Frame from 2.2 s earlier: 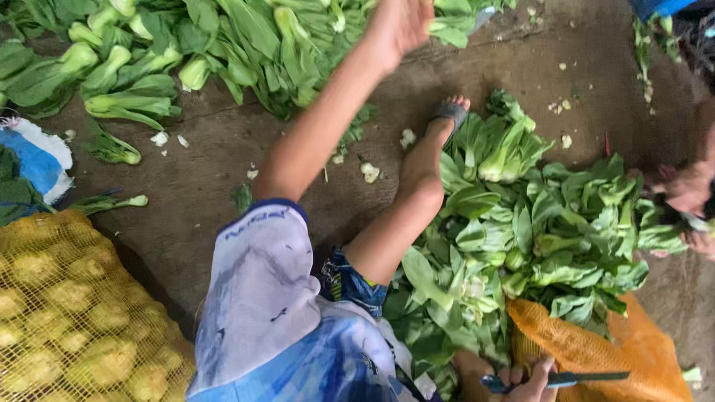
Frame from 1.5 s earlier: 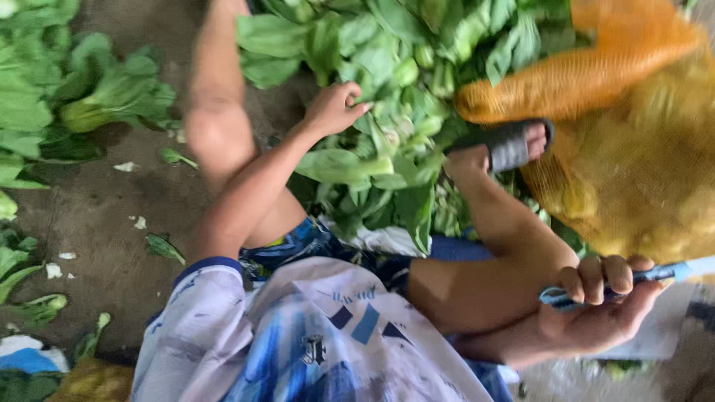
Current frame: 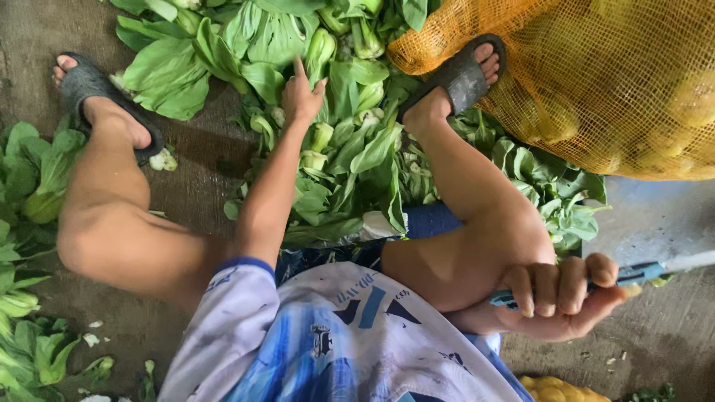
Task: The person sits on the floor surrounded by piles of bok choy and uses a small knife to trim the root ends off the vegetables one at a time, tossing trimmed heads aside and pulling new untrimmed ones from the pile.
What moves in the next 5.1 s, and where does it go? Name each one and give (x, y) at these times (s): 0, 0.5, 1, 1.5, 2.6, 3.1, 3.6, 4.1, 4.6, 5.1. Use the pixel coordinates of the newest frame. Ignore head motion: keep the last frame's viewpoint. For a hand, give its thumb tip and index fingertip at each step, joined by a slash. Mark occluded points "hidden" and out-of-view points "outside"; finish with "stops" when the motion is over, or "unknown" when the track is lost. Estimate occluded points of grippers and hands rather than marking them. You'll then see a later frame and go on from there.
small blue-handled knife: (626, 276) (629, 284) (571, 290) (384, 200) (380, 175) (461, 174) (415, 178) (356, 188) (356, 191) (382, 187)
bok choy head: (318, 58) (336, 93) (329, 144) (334, 166) (351, 191) (415, 214) (394, 197) (357, 211) stops
bok choy head: hidden hidden hidden hidden (336, 103) (336, 103) (326, 114) (336, 166) (338, 172) (343, 174)
left hand: (330, 80)/(299, 55) (372, 108)/(334, 71) (345, 155)/(330, 124) (346, 182)/(338, 144) (338, 186)/(354, 166) (336, 123)/(323, 113) (337, 131)/(324, 107) (350, 196)/(336, 149) (352, 202)/(339, 155) (335, 194)/(337, 152)
right hand: (629, 297)/(600, 285) (634, 305)/(600, 290) (542, 294)/(529, 274) (382, 210)/(387, 210) (369, 190)/(373, 183) (432, 204)/(430, 173) (369, 206)/(395, 178) (350, 217)/(366, 188) (350, 217)/(365, 192) (350, 225)/(365, 190)

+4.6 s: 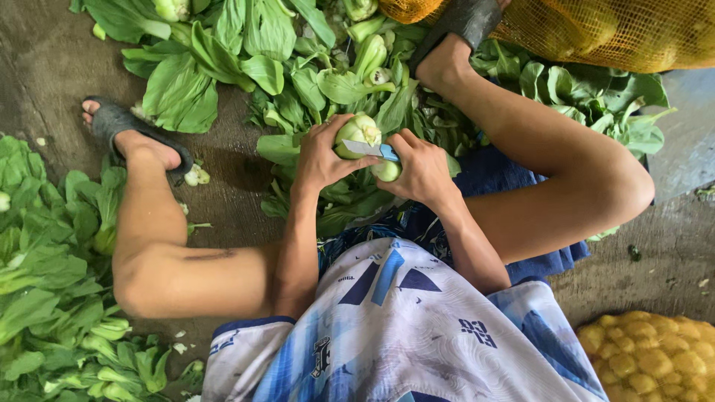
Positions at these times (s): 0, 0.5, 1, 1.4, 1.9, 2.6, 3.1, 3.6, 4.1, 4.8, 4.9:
small blue-handled knife: (380, 151) (405, 139) (470, 119) (446, 121) (415, 135) (374, 144) (406, 118) (428, 98) (415, 36) (413, 106) (411, 106)
bok choy head: (385, 170) (390, 172) (437, 144) (423, 145) (399, 159) (379, 165) (401, 137) (410, 118) (377, 97) hidden hidden
bok choy head: (357, 135) (361, 134) (422, 120) (407, 119) (381, 131) hidden hidden (393, 101) hidden hidden hidden
bok choy head: (369, 56) (369, 56) (369, 56) (373, 61) (338, 85) (344, 129) (346, 153) (372, 126) (347, 126) hidden hidden
left hand: (379, 162)/(355, 118) (358, 156)/(351, 115) (337, 115)/(326, 115) (385, 75)/(357, 50) (351, 105)/(315, 56) (372, 156)/(338, 108) (370, 171)/(340, 125) (377, 123)/(377, 111) (354, 103)/(356, 68) unknown
right hand: (380, 179)/(389, 149) (382, 186)/(389, 147) (425, 141)/(440, 121) (405, 154)/(422, 129) (383, 171)/(403, 142) (374, 177)/(379, 138) (391, 155)/(411, 124) (395, 119)/(403, 92) (405, 40)/(401, 44) (403, 117)/(419, 118) (406, 120)/(414, 122)

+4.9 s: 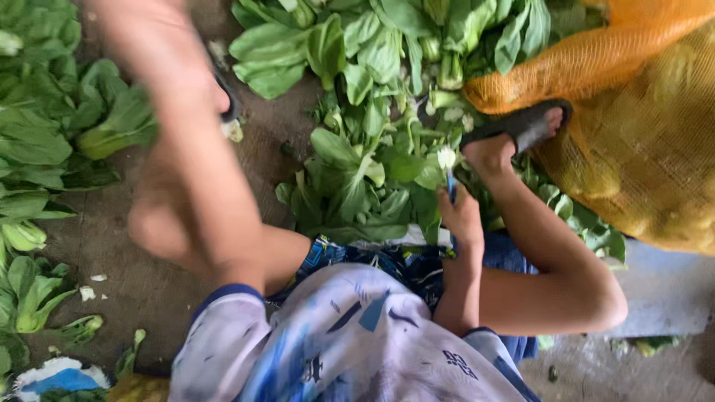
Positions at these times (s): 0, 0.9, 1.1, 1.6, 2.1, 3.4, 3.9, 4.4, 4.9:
small blue-handled knife: (450, 184) (429, 194) (425, 188) (444, 186) (467, 184) (405, 210) (433, 182) (401, 212) (432, 192)
bok choy head: hidden (366, 8) (364, 33) (390, 159) (423, 167) (390, 188) (393, 203) (392, 191) (385, 203)
left hand: outside (385, 59)/outside (363, 55)/(361, 8) (387, 187)/(387, 152) (397, 204)/(396, 168) (398, 219)/(397, 174) (387, 231)/(400, 186) (382, 226)/(399, 179) (386, 229)/(395, 194)
right hand: (443, 193)/(445, 198) (421, 194)/(420, 197) (417, 188)/(416, 193) (427, 166)/(415, 166) (419, 202)/(443, 181) (410, 216)/(422, 214) (438, 189)/(439, 201) (408, 217)/(417, 216) (428, 198)/(436, 207)

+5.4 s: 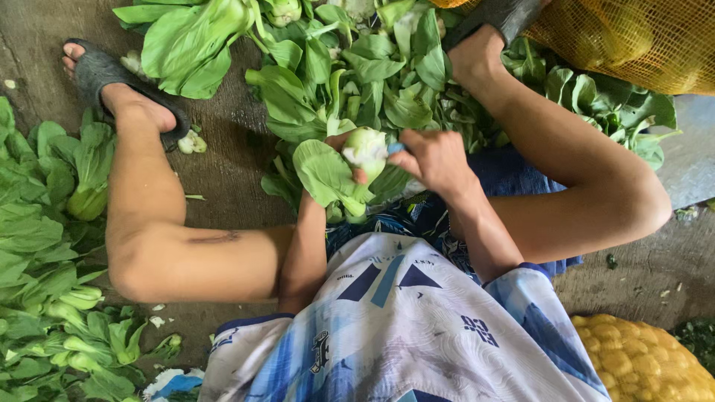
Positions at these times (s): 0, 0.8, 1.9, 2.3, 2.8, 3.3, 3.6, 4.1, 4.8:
small blue-handled knife: (393, 148) (399, 108) (444, 75) (409, 119) (386, 137) (431, 105) (417, 116) (423, 101) (424, 32)
bok choy head: (363, 154) (377, 123) (406, 128) (399, 147) (387, 163) (416, 127) (394, 169) (409, 165) (390, 53)
large leafy bok choy head: (199, 39) (199, 39) (269, 77) (355, 95) (369, 123) (355, 142) (364, 128) (361, 160) (373, 141)
left hand: (349, 167)/(363, 129) (369, 126)/(371, 94) (282, 37)/(277, 30) (367, 129)/(348, 67) (383, 154)/(361, 101) (367, 170)/(359, 115) (373, 146)/(337, 75) (339, 100)/(340, 94) (404, 100)/(396, 30)
right hand: (389, 157)/(410, 145) (367, 148)/(382, 103) (420, 128)/(413, 91) (391, 163)/(413, 121) (381, 173)/(398, 136) (403, 146)/(428, 109) (404, 183)/(389, 123) (430, 154)/(403, 111) (420, 42)/(406, 16)

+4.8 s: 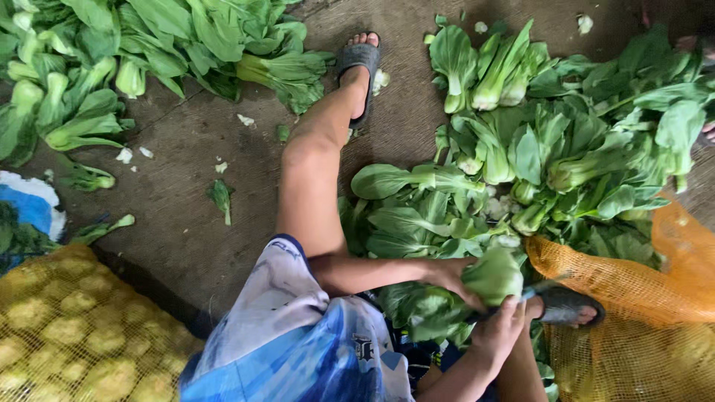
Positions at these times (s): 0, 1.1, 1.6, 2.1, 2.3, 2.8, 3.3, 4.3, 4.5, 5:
small blue-handled knife: (521, 297) (467, 317) (451, 302) (447, 300) (447, 294) (452, 302) (460, 307) (426, 294) (422, 296) (449, 310)
bok choy head: (452, 181) (452, 181) (452, 181) (451, 181) (452, 185) (420, 218) (399, 231) (430, 271) (428, 276) (420, 283)
plump bok choy head: (468, 172) (468, 172) (468, 172) (467, 173) (469, 177) (443, 189) (439, 174) stops
left hand: (476, 309)/(497, 272) (476, 178)/(450, 153) (483, 154)/(457, 125) (488, 156)/(471, 128) (489, 161)/(479, 139) (433, 185)/(403, 164) (401, 198)/(423, 178) (422, 299)/(436, 261) (417, 296)/(434, 267) (411, 304)/(431, 275)
right hand: (519, 300)/(516, 278) (458, 313)/(459, 304) (447, 298)/(444, 290) (444, 296)/(441, 287) (441, 292)/(438, 285) (453, 297)/(450, 289) (453, 304)/(454, 296) (448, 303)/(427, 313) (444, 304)/(424, 314) (463, 315)/(443, 321)

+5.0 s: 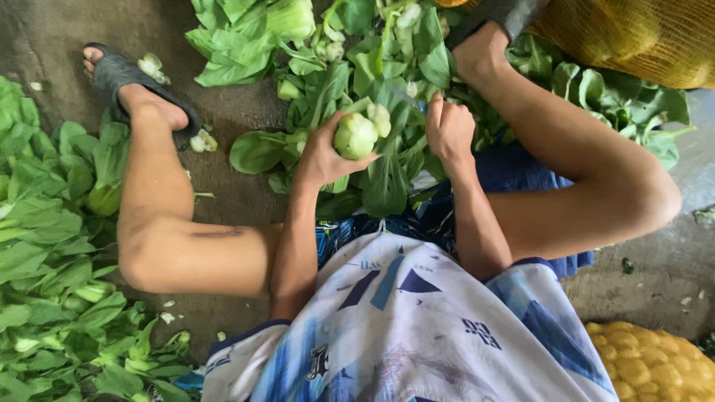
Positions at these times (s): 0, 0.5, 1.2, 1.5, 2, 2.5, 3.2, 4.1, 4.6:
small blue-handled knife: (422, 106) (393, 123) (465, 82) (484, 74) (400, 105) (370, 123) (383, 124) (459, 89) (419, 93)
bok choy head: (355, 136) (357, 132) (407, 121) (422, 126) (386, 127) (371, 147) (378, 134) (421, 133) (388, 152)
plump bok choy head: (263, 31) (263, 31) (263, 31) (281, 27) (311, 61) (346, 101) (349, 121) (312, 102) (353, 114)
left hand: (373, 157)/(358, 116) (375, 153)/(362, 114) (319, 105)/(307, 107) (315, 51)/outside (330, 100)/(298, 33) (365, 140)/(333, 78) (360, 152)/(338, 97) (338, 116)/(299, 78) (338, 85)/(343, 77)
right hand: (434, 95)/(431, 119) (408, 109)/(412, 131) (449, 105)/(438, 76) (478, 110)/(451, 77) (367, 148)/(393, 102) (357, 162)/(373, 117) (370, 146)/(391, 110) (436, 137)/(419, 97) (409, 144)/(387, 103)

